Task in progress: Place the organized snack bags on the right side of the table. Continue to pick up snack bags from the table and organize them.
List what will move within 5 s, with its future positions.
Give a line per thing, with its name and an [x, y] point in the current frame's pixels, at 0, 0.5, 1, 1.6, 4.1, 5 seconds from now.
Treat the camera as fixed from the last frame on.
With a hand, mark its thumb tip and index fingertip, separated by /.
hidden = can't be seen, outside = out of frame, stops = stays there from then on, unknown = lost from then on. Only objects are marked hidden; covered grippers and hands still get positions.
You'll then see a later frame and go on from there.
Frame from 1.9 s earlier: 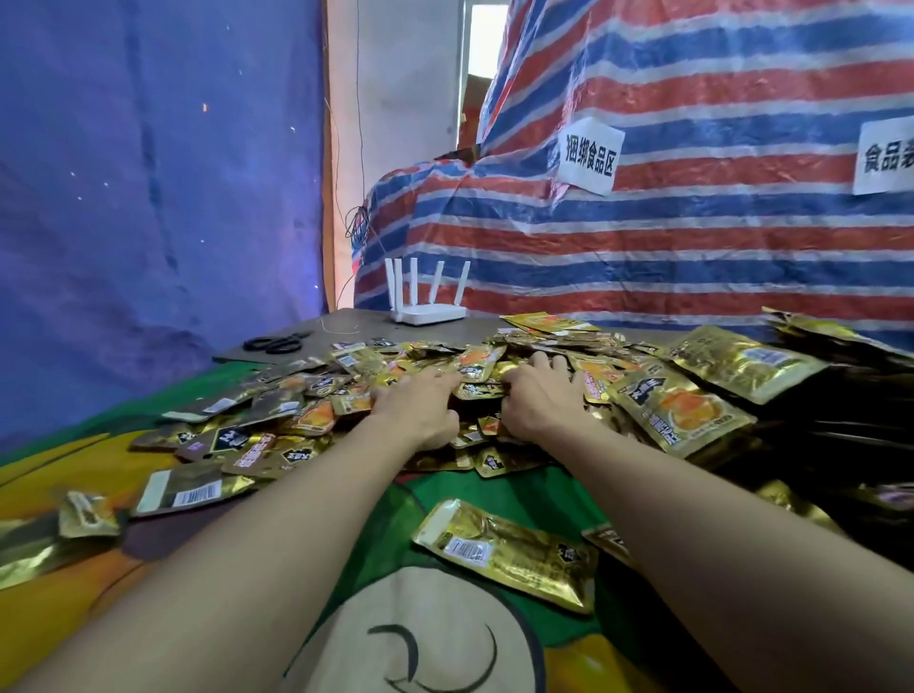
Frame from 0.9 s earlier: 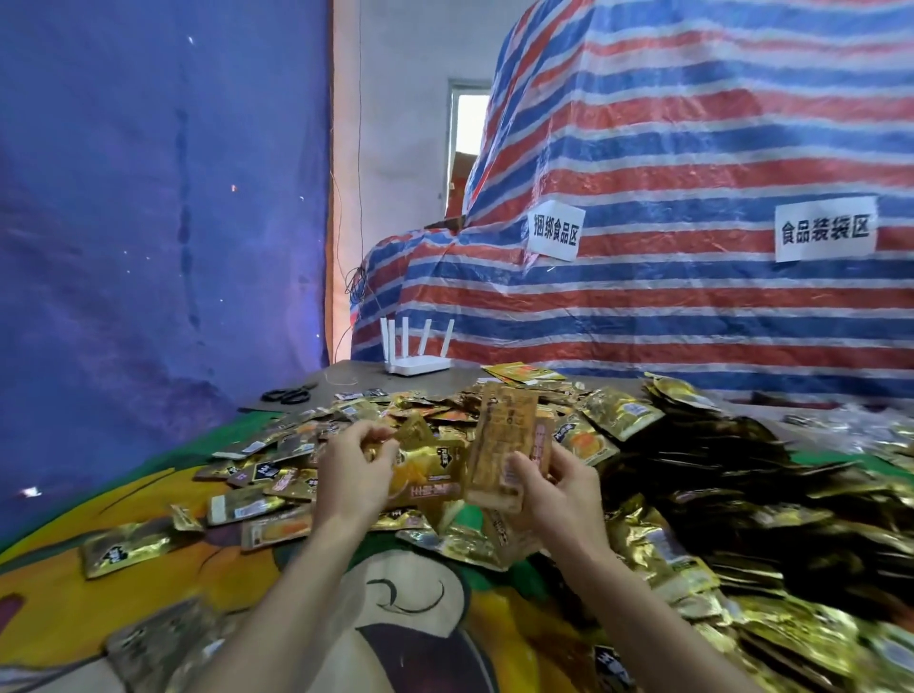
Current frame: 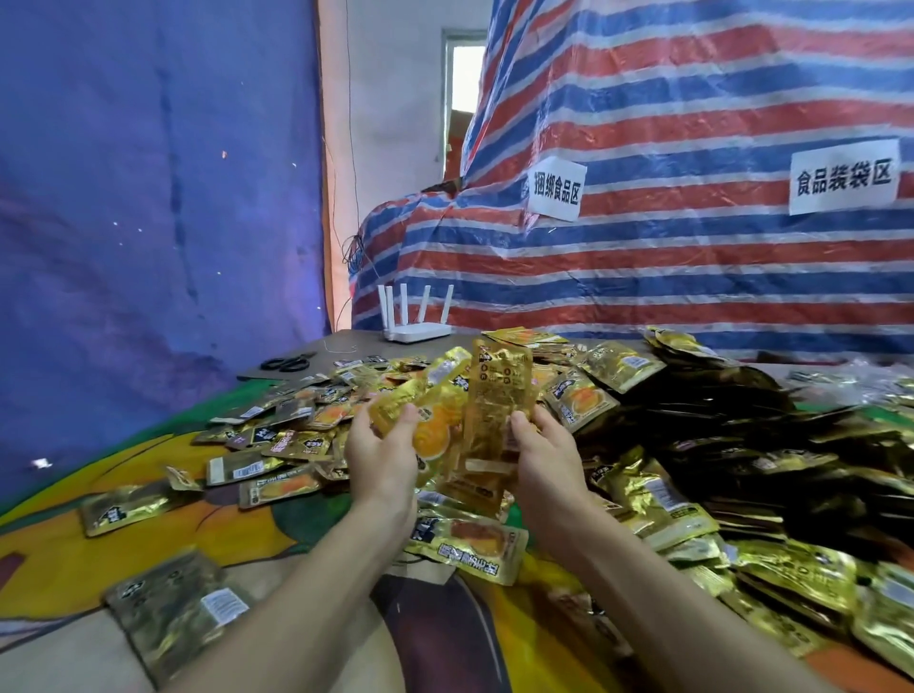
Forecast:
bundle of gold snack bags: [468, 417] [492, 439] [510, 428] [486, 472] [507, 488] [482, 481]
left hand: [406, 402]/[395, 392] [456, 410]/[459, 406] [491, 444]/[501, 447] [508, 481]/[491, 434] [545, 506]/[550, 471] [520, 486]/[526, 457]
right hand: [517, 412]/[508, 397] [526, 429]/[499, 419] [535, 412]/[526, 382] [505, 416]/[490, 418] [897, 495]/[885, 501] [537, 449]/[530, 453]

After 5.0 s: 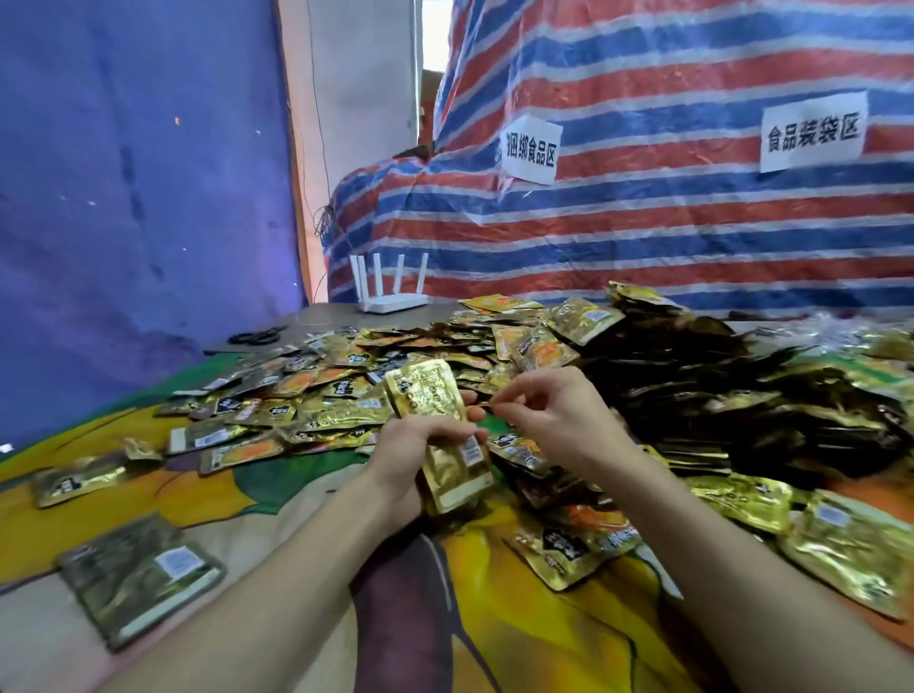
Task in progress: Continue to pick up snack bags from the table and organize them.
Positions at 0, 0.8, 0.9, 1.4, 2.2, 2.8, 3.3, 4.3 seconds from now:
bundle of gold snack bags: [440, 433] [436, 429] [414, 421] [399, 395] [422, 400] [460, 381] [689, 204] hidden
left hand: [476, 435]/[484, 408] [474, 428]/[488, 411] [452, 410]/[458, 394] [422, 365]/[447, 371] [447, 378]/[463, 382] [458, 372]/[474, 380] [473, 391]/[486, 404] [382, 415]/[407, 383]
right hand: [495, 400]/[489, 405] [500, 388]/[487, 342] [486, 405]/[483, 353] [419, 433]/[431, 370] [422, 435]/[437, 388] [462, 406]/[470, 371] [705, 228]/[722, 200] [461, 352]/[458, 319]

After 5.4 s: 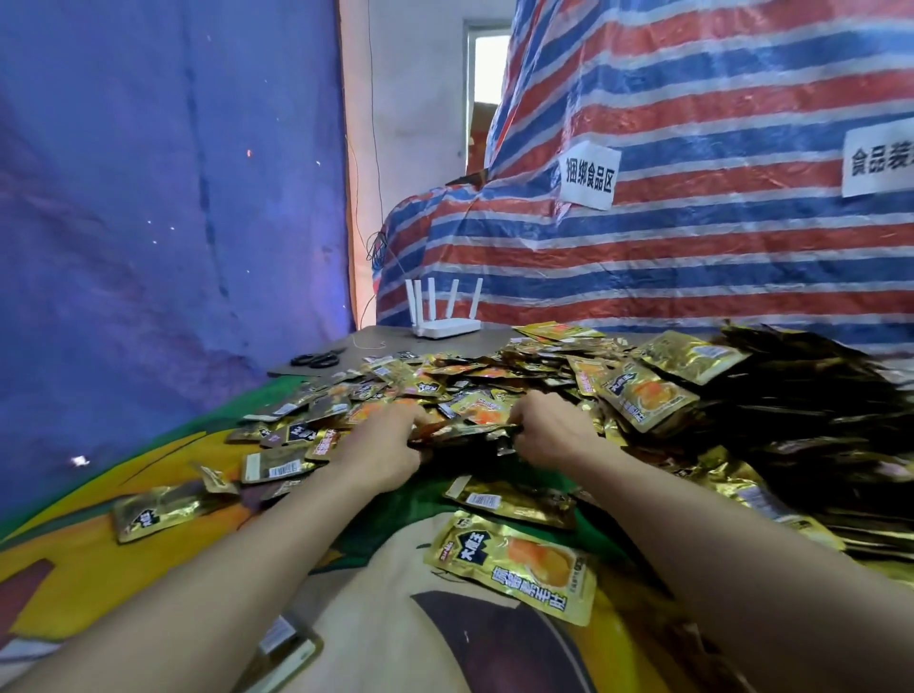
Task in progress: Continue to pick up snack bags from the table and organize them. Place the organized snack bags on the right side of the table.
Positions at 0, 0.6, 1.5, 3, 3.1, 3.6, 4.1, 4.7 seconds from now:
bundle of gold snack bags: [468, 419] [514, 394] [543, 419] [576, 450] [582, 453] [578, 473] [594, 483] [593, 490]
left hand: [423, 453]/[432, 428] [417, 344]/[420, 355] [555, 421]/[521, 426] [633, 491]/[556, 457] [630, 505]/[578, 466] [612, 501]/[637, 465] [636, 525]/[616, 464] [651, 540]/[619, 491]
right hand: [521, 437]/[516, 435] [528, 424]/[530, 423] [547, 440]/[544, 431] [608, 399]/[570, 419] [611, 401]/[579, 417] [632, 370]/[595, 401] outside outside

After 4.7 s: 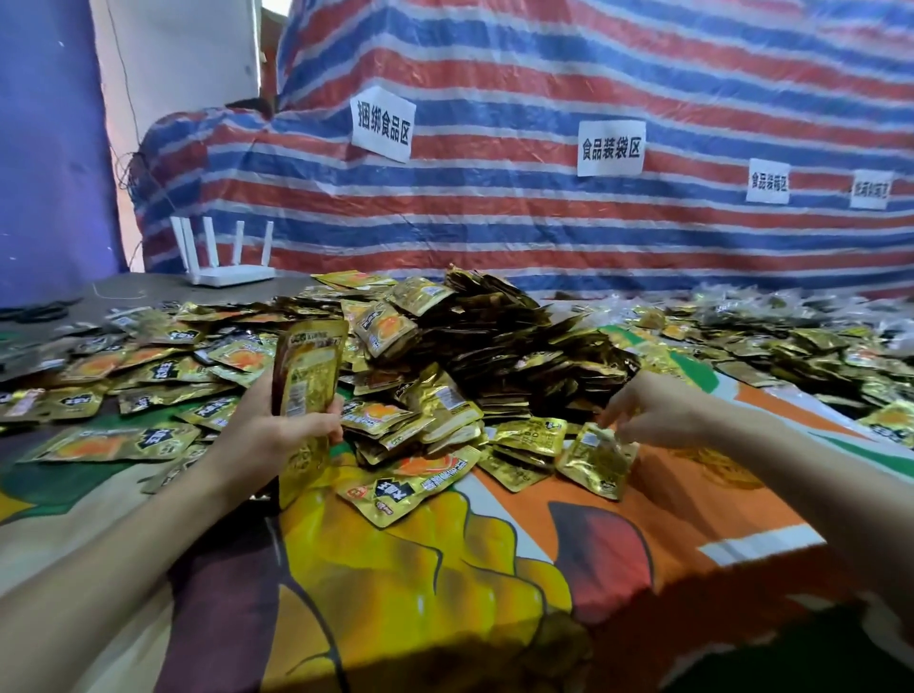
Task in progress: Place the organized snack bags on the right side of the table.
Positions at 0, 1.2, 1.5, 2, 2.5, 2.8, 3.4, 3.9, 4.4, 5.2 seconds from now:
bundle of gold snack bags: [307, 403] [301, 400] [259, 387] [277, 402] [259, 397] [270, 397] [221, 369] [255, 364] [285, 368] hidden
left hand: [347, 432]/[334, 401] [336, 417]/[336, 400] [292, 381]/[325, 365] [309, 409]/[331, 398] [291, 391]/[309, 372] [303, 401]/[323, 383] [240, 340]/[274, 330] [266, 342]/[312, 333] [306, 349]/[337, 359] [212, 373]/[232, 350]
right hand: [623, 433]/[603, 433] [496, 413]/[496, 406] [327, 382]/[337, 373] [332, 382]/[343, 371] [353, 375]/[350, 381] [358, 345]/[332, 311] [234, 438]/[263, 350] [247, 426]/[276, 350] [297, 377]/[300, 370] [321, 368]/[324, 341]

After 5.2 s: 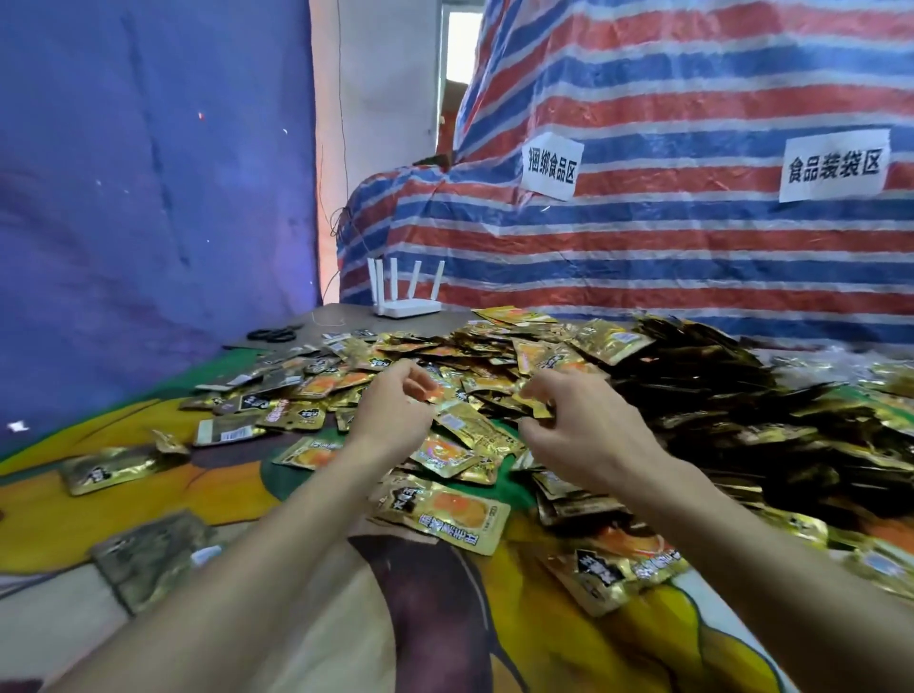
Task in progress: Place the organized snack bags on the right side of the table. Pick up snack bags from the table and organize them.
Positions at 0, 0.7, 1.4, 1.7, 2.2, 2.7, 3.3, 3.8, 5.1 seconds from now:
bundle of gold snack bags: hidden [431, 425] [481, 367] [465, 393] [474, 410] [478, 415] [479, 453] [475, 430] [496, 449]
left hand: [418, 407]/[437, 388] [396, 441]/[430, 411] [362, 339]/[365, 349] [406, 376]/[392, 372] [454, 403]/[443, 391] [465, 398]/[457, 378] [508, 476]/[499, 425] [510, 451]/[500, 413] [532, 482]/[531, 458]
right hand: [519, 416]/[519, 387] [450, 456]/[460, 443] [488, 389]/[493, 375] [527, 390]/[545, 375] [513, 395]/[501, 384] [532, 382]/[491, 391] [513, 357]/[474, 397] [487, 363]/[483, 382] outside

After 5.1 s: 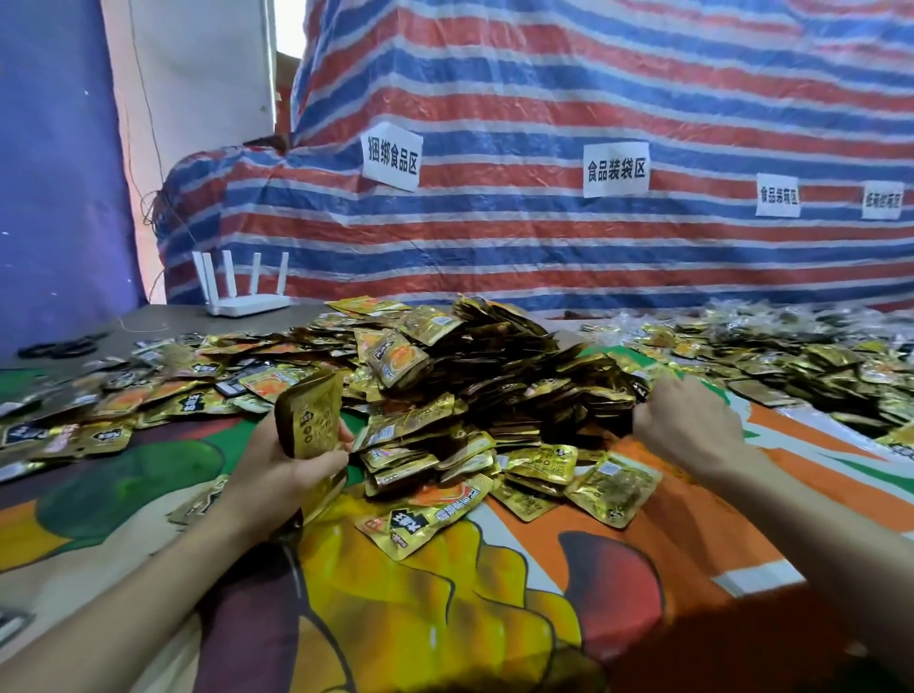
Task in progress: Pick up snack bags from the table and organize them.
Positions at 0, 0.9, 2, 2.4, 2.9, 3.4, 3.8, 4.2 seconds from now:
bundle of gold snack bags: [313, 436] [266, 431] [244, 417] [248, 401] [290, 421] [320, 444] [293, 416] [286, 411]
left hand: [349, 459]/[349, 438] [294, 433]/[317, 399] [259, 396]/[279, 386] [276, 379]/[293, 380] [317, 407]/[332, 416] [342, 444]/[356, 450] [315, 399]/[339, 410] [322, 404]/[337, 405]
right hand: [651, 406]/[663, 422] [356, 399]/[351, 416] [302, 434]/[313, 390] [269, 437]/[298, 371] [301, 396]/[331, 342] [385, 379]/[362, 339] [339, 377]/[329, 399] [285, 450]/[289, 422]

